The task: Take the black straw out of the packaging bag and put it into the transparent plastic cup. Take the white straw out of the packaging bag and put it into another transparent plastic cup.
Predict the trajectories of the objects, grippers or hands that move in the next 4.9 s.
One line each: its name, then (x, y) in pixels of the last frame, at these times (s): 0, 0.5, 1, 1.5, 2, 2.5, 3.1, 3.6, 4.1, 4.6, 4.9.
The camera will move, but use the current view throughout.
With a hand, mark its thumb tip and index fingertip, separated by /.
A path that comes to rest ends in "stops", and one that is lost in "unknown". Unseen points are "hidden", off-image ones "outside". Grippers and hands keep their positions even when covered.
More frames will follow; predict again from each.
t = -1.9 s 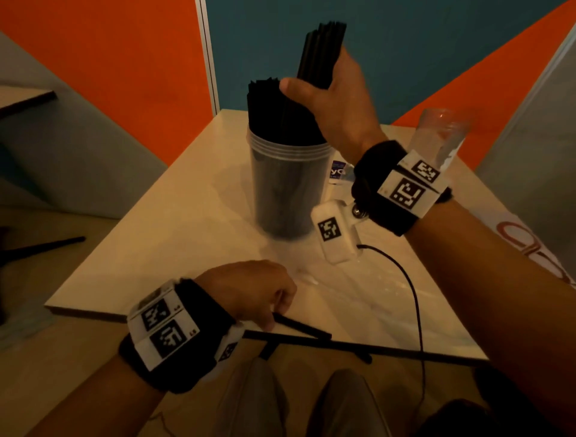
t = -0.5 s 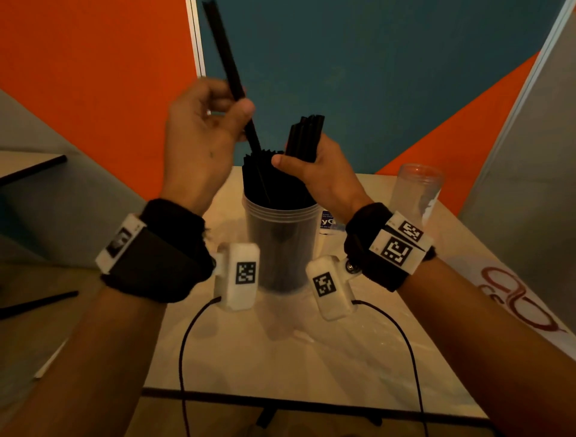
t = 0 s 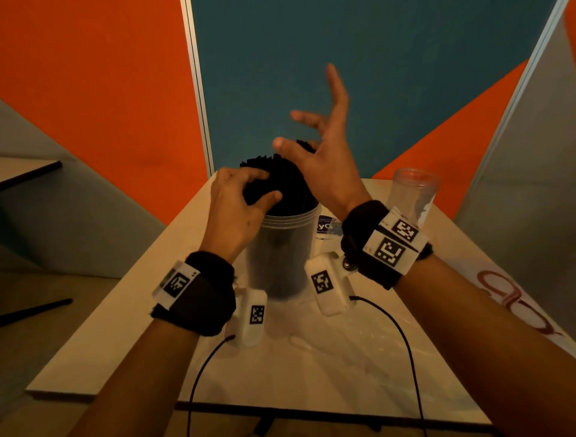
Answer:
large plastic cup of black straws: (281, 236) (281, 236) (270, 233) (274, 229) stops
empty clear plastic bag: (369, 351) (369, 351) (369, 351) (369, 351) (387, 304) (399, 273) (394, 250) (424, 252) stops
small transparent plastic cup: (411, 198) (411, 198) (411, 198) (411, 198) (409, 203) (433, 161) (467, 151) (366, 263) (351, 264) stops
white straw bag with red logo: (511, 302) (511, 302) (511, 302) (511, 302) (511, 302) (511, 302) (511, 302) (511, 302) (511, 309) (547, 310) (503, 323)
left hand: (278, 191)/(268, 173) (307, 205)/(246, 146) (288, 188)/(234, 145) (302, 209)/(270, 157) (377, 370)/(389, 325) (379, 355)/(378, 303) (378, 303)/(367, 274) (351, 276)/(333, 231) (349, 277)/(341, 225) (495, 336)/(481, 303) (443, 284)/(406, 249)
right hand: (279, 139)/(322, 77) (273, 167)/(266, 167) (283, 163)/(293, 164) (327, 185)/(332, 175) (423, 203)/(418, 176) (447, 166)/(445, 161) (486, 167)/(495, 158) (381, 249)/(375, 238) (469, 313)/(497, 283) (518, 331)/(549, 302) (528, 399)/(539, 309)

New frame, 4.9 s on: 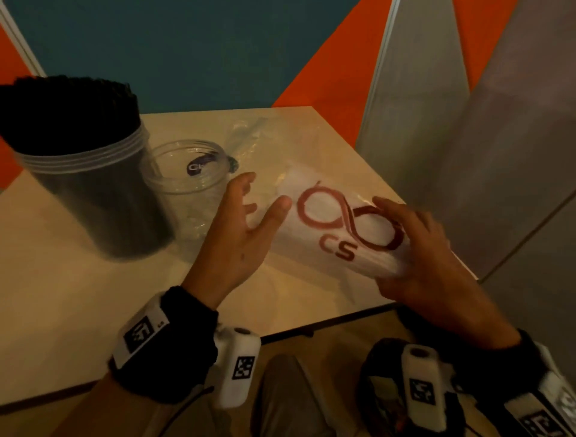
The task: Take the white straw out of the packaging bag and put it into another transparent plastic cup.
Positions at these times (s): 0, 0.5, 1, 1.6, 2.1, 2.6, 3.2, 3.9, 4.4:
white straw bag with red logo: (344, 225) (314, 257) (302, 265) (279, 260) (323, 261) (290, 263) (295, 268) (343, 242) (324, 241)
left hand: (287, 199)/(261, 170) (263, 226)/(265, 220) (237, 239)/(234, 234) (402, 233)/(390, 229) (335, 230)/(328, 232) (240, 249)/(242, 245) (274, 227)/(271, 233) (314, 216)/(314, 221) (275, 250)/(287, 231)
right hand: (371, 285)/(372, 204) (353, 300)/(346, 244) (385, 241)/(378, 236) (395, 234)/(406, 218) (403, 232)/(414, 222) (356, 245)/(350, 219) (318, 291)/(315, 297) (312, 262)/(305, 225) (326, 274)/(318, 223)

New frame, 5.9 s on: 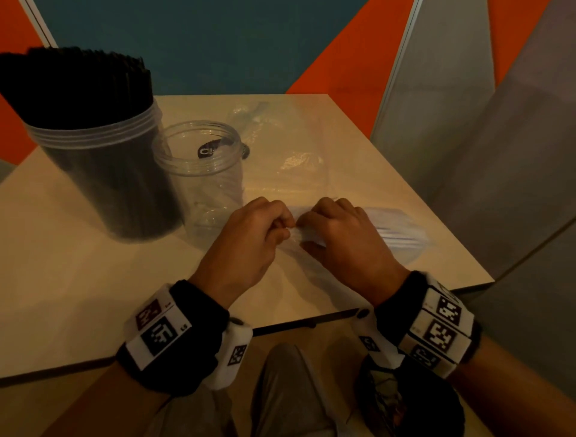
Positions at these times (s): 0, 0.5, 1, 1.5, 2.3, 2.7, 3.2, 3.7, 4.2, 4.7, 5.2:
white straw bag with red logo: (369, 232) (364, 227) (363, 228) (306, 231) (282, 234) (282, 234) (282, 234) (282, 234) (336, 225) (355, 224) (353, 225)
bunch of white straws: hidden (310, 234) (311, 227) (319, 201) (219, 17) (204, 129) (193, 150) stops
left hand: (286, 228)/(294, 224) (282, 228)/(292, 225) (266, 225)/(291, 217) (264, 221)/(286, 215) (211, 151)/(182, 140) (216, 151)/(188, 114) (212, 154)/(192, 130) (237, 168)/(232, 154) (287, 226)/(287, 228) (292, 205)/(292, 206) (293, 217)/(296, 209)
right hand: (303, 245)/(298, 224) (305, 239)/(296, 222) (314, 234)/(298, 218) (308, 213)/(306, 209) outside (184, 79)/(194, 86) (182, 101)/(178, 79) (270, 124)/(255, 113) (326, 256)/(297, 253) (301, 228)/(281, 207) (298, 233)/(290, 214)

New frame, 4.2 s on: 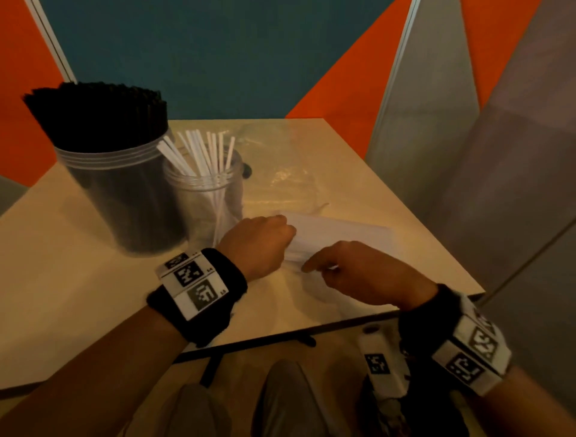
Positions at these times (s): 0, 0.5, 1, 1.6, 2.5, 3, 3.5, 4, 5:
white straw bag with red logo: (335, 238) (352, 236) (351, 238) (347, 241) (321, 242) (313, 236) (295, 241) stops
bunch of white straws: hidden hidden hidden (339, 241) (334, 192) (330, 90) (223, 82) (205, 184) hidden
left hand: (288, 240)/(288, 242) (294, 220)/(294, 221) (294, 231)/(297, 223) (277, 235)/(276, 231) (262, 234)/(270, 231) (261, 240)/(257, 229) (204, 183)/(186, 170) (201, 181)/(186, 178) (250, 214)/(248, 213)
right hand: (325, 267)/(299, 265) (301, 242)/(283, 223) (299, 247)/(291, 229) (303, 247)/(295, 236) (317, 200)/(314, 202) (319, 39)/(316, 50) (221, 29)/(219, 34) (190, 117)/(233, 77) (280, 226)/(270, 230)

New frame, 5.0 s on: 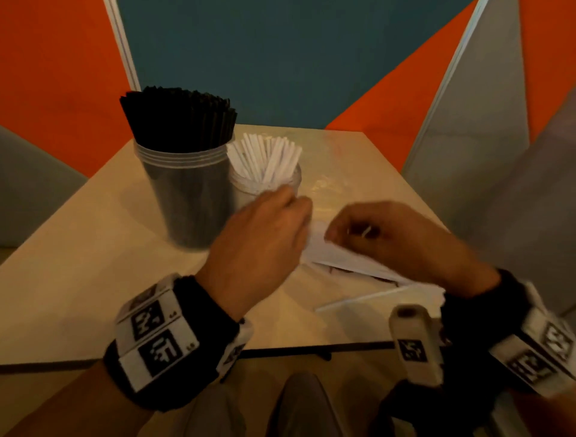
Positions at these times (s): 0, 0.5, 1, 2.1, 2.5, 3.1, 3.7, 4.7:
white straw bag with red logo: (356, 257) (383, 251) (398, 256) (398, 262) (398, 261) (372, 255) (353, 251) (339, 242)
bunch of white straws: hidden hidden hidden (386, 261) (377, 260) (410, 185) (300, 108) (263, 180)
left hand: (309, 224)/(306, 223) (324, 248)/(325, 239) (332, 250)/(341, 255) (309, 247)/(325, 245) (324, 239)/(327, 237) (310, 242)/(314, 242) (306, 230)/(314, 259) (303, 246)/(311, 245)
right hand: (335, 239)/(325, 242) (350, 288)/(342, 282) (342, 269)/(341, 251) (353, 268)/(343, 257) (347, 268)/(340, 250) (381, 162)/(377, 158) (299, 61)/(300, 56) (282, 129)/(276, 113)

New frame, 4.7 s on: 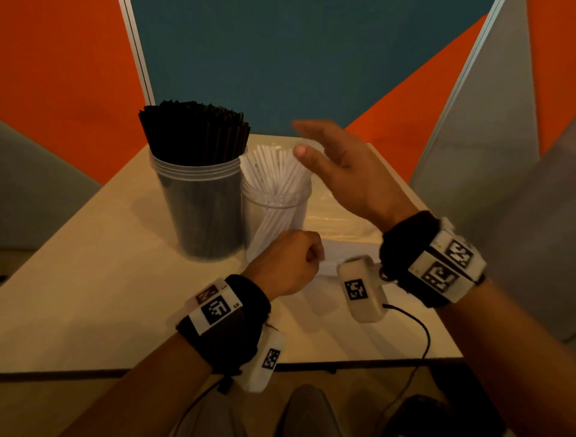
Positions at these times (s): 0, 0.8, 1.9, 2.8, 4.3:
white straw bag with red logo: (351, 257) (397, 263) (383, 278) (376, 272) (359, 272)
bunch of white straws: hidden hidden (349, 260) (429, 199) (278, 199)
left hand: (314, 259)/(323, 259) (334, 259)/(337, 261) (330, 274)/(334, 258) (314, 265)/(319, 257) (274, 192)/(259, 177)
right hand: (298, 145)/(292, 128) (341, 273)/(335, 259) (354, 270)/(347, 270) (415, 166)/(411, 168) (271, 131)/(270, 133)

